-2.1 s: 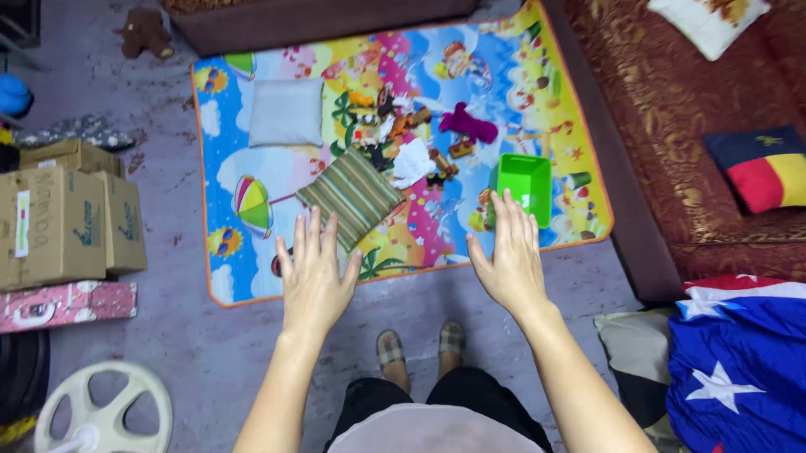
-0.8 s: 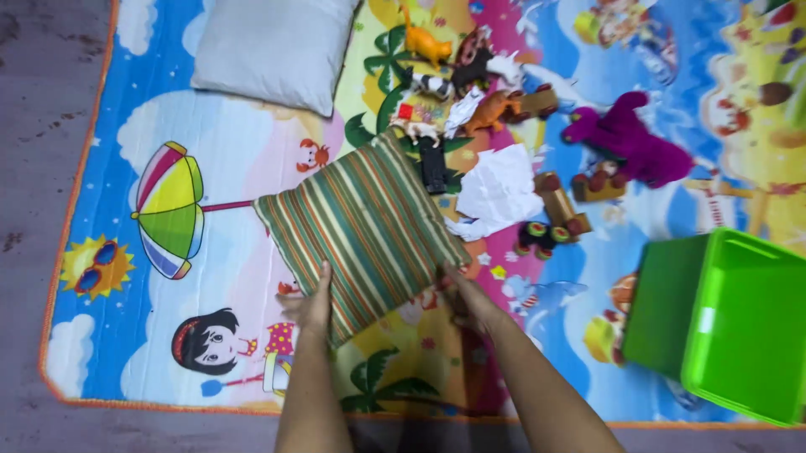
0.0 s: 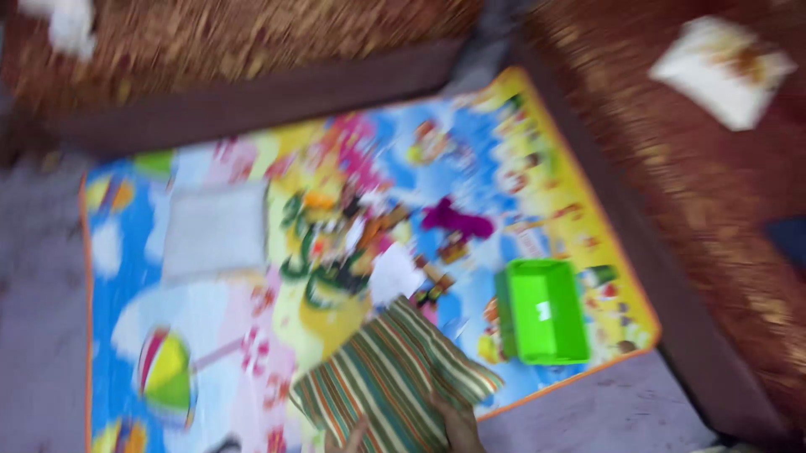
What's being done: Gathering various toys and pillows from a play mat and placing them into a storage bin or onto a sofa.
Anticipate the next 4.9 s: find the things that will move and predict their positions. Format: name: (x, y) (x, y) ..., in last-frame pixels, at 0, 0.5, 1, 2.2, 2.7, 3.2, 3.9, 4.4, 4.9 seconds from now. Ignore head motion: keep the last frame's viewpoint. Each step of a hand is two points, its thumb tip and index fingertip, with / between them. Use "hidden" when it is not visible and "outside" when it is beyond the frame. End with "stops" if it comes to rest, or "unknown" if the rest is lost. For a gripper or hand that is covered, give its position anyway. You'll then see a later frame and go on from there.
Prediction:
green striped pillow: (394, 384) (641, 286) outside hidden hidden hidden hidden hidden hidden
light gray pillow: (215, 232) (215, 232) (215, 232) (215, 232) (215, 232) (215, 232) (225, 191) (211, 196) (187, 213)
left hand: (364, 414)/(345, 399) (568, 283)/(542, 286) (632, 278)/(609, 277) (208, 422)/(196, 415) (201, 365)/(184, 360) (215, 289)/(200, 288) (227, 228)/(207, 239) (200, 215)/(205, 238) (168, 222)/(170, 228)
right hand: (433, 394)/(444, 379) (737, 298)/(718, 294) outside (342, 354)/(348, 346) (305, 310)/(312, 300) (296, 257)/(307, 252) (249, 197)/(281, 198) (215, 202)/(227, 207) (218, 193)/(228, 205)

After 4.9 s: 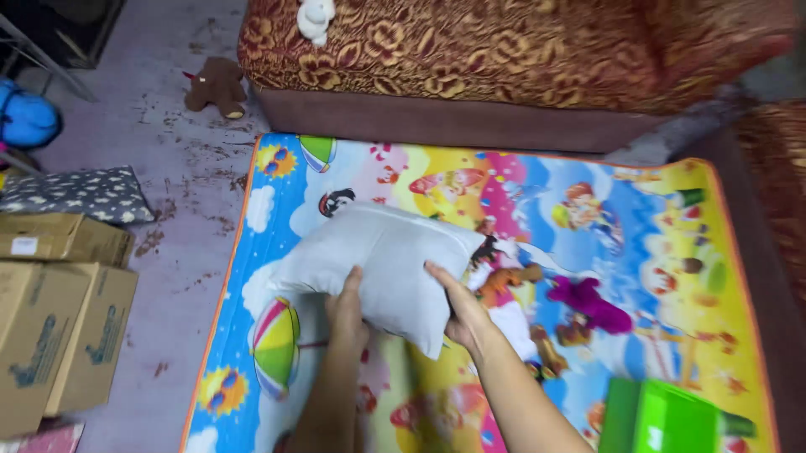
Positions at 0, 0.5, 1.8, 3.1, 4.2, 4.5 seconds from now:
light gray pillow: (382, 267) outside outside outside hidden hidden
green plastic bin: (665, 420) (665, 420) (665, 420) (665, 420) (697, 421) (691, 421)
toy truck with green wheels: (549, 381) (549, 381) (549, 381) (549, 381) (549, 381) (579, 391)
left hand: (358, 268)/(347, 263) outside/(407, 425) outside outside/(754, 443) (582, 376)/(582, 351) (562, 384)/(566, 355)
right hand: (428, 267)/(419, 269) outside/(529, 430) outside outside (653, 389)/(665, 370) (609, 386)/(611, 367)

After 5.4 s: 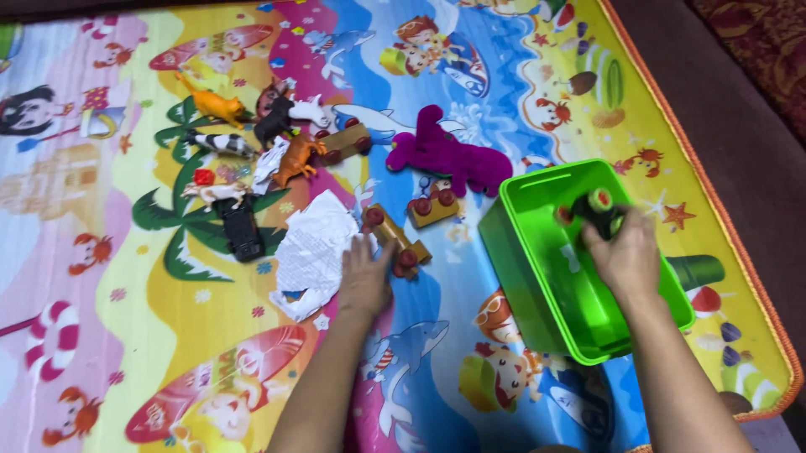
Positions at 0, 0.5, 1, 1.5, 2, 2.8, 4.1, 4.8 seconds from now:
toy truck with green wheels: (594, 214) (561, 224) (542, 229) stops
long wooden toy car: (395, 240) (390, 237) (422, 216) (577, 248) (552, 261) (552, 261) (552, 261) hidden
short wooden toy car: (433, 208) (433, 208) (433, 208) (433, 208) (433, 208) (520, 198) (561, 260) (561, 260)
black and red toy car: (239, 229) (239, 229) (239, 229) (239, 229) (239, 229) (239, 229) (264, 221) (535, 186)
white printed paper sheet: (314, 253) (314, 253) (314, 253) (314, 253) (314, 253) (315, 270) (331, 251) (331, 251)
left hand: (381, 277)/(391, 238) (405, 282)/(414, 248) (455, 272)/(444, 241) (558, 280)/(525, 228) (487, 279)/(456, 229) (375, 271)/(362, 245) (274, 226)/(257, 211) (429, 255)/(414, 219)
right hand: (585, 227)/(619, 209) (514, 235)/(524, 212) (443, 225)/(445, 211) (588, 259)/(604, 246) (471, 209)/(481, 165) (503, 218)/(521, 181) (375, 245)/(377, 222) (523, 187)/(540, 162)

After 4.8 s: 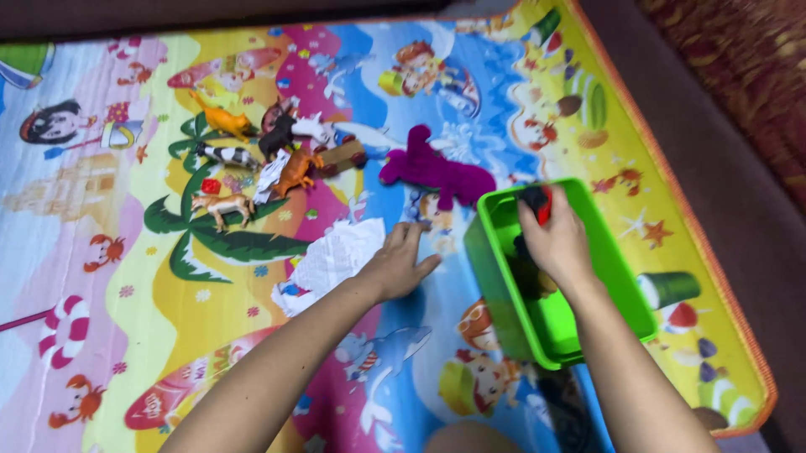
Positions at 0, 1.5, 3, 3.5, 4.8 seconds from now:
wooden toy car with red wheels: (341, 157) (341, 157) (386, 197) (412, 210) (425, 145)
black and red toy car: (536, 204) (464, 198) stops
purple plush dinosaur: (436, 170) (425, 151) (562, 219) (532, 223) (531, 220)
orange-brown toy animal: (296, 172) (294, 147) (300, 216) stops
left hand: (438, 260)/(425, 227) (338, 190)/(326, 145) (376, 197)/(374, 200) (408, 209)/(406, 214) (492, 263)/(496, 253)
right hand: (525, 202)/(541, 182) (413, 183)/(433, 127) (552, 227)/(591, 180) (505, 239)/(546, 213) (505, 239)/(538, 204)

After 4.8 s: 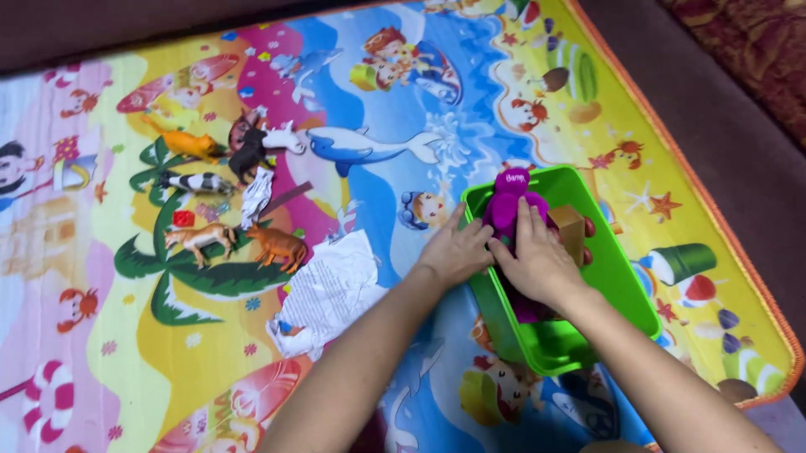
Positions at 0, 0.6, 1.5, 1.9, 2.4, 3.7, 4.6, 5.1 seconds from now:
green plastic bin: (560, 271) (413, 183) (417, 180) (418, 180) stops
purple plush dinosaur: (519, 226) (367, 167) stops
white printed paper sheet: (327, 292) (327, 292) (327, 292) (327, 292) (327, 292) (391, 266) (356, 212) (393, 208)
small crumpled white paper: (257, 195) (257, 195) (281, 151) (424, 76) stops
orange-brown toy animal: (278, 247) (278, 247) (317, 137) (421, 173) stops
tan and white toy animal: (201, 239) (201, 239) (201, 239) (201, 239) (200, 232) (467, 214) stops
left hand: (483, 267)/(486, 255) (356, 222)/(356, 203) (353, 151)/(314, 109) (370, 172)/(369, 148) (247, 254)/(227, 224) (431, 329)/(398, 249) (323, 197)/(363, 190) (253, 215)/(227, 190)
right hand: (493, 244)/(526, 199) (402, 244)/(388, 214) (385, 216)/(390, 200) (400, 211)/(416, 175) (385, 212)/(405, 183) (403, 244)/(389, 230) (345, 195)/(355, 187) (382, 185)/(398, 194)

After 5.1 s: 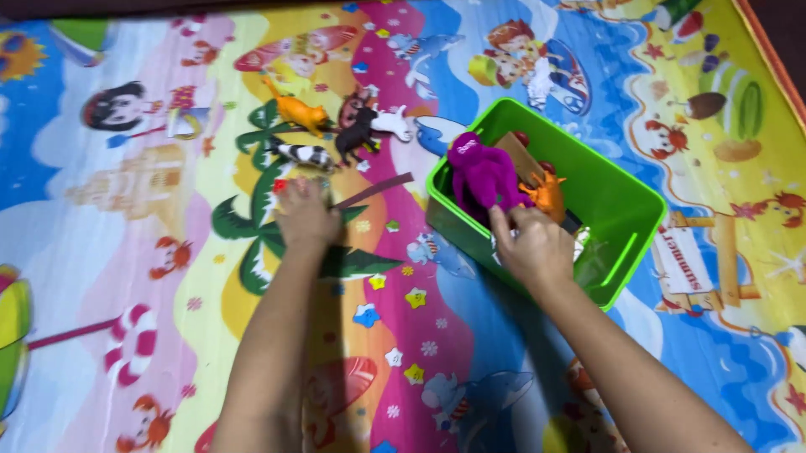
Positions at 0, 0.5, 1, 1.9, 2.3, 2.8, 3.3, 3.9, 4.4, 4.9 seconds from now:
white printed paper sheet: (506, 242) (525, 218) (511, 243) (536, 237) (537, 236) (540, 266) (537, 247) (534, 180) (539, 186) (543, 210)
red block with sparkly trinket: (280, 186) (285, 197) (474, 144) (539, 185) stops
black and white toy cow: (301, 155) (301, 155) (301, 155) (300, 162) (330, 153) (565, 206) (586, 226) stops
dark brown toy animal: (356, 133) (356, 133) (356, 133) (356, 133) (356, 133) (356, 133) (359, 133) (354, 131) (355, 148) (469, 94)
left hand: (337, 212)/(316, 181) (302, 213)/(298, 203) (516, 167)/(505, 136) (326, 174)/(323, 149) (332, 174)/(316, 154) (562, 213)/(590, 170) (400, 162)/(395, 135) (363, 162)/(366, 139) (378, 179)/(358, 148) (473, 113)/(469, 83)
right hand: (496, 212)/(509, 224) (474, 233)/(505, 225) (469, 244)/(501, 233) (480, 239)/(498, 233) (474, 236)/(493, 232) (490, 250)/(502, 225) (488, 248)/(496, 238) (500, 221)/(504, 220) (489, 224)/(500, 218) (480, 233)/(499, 226)

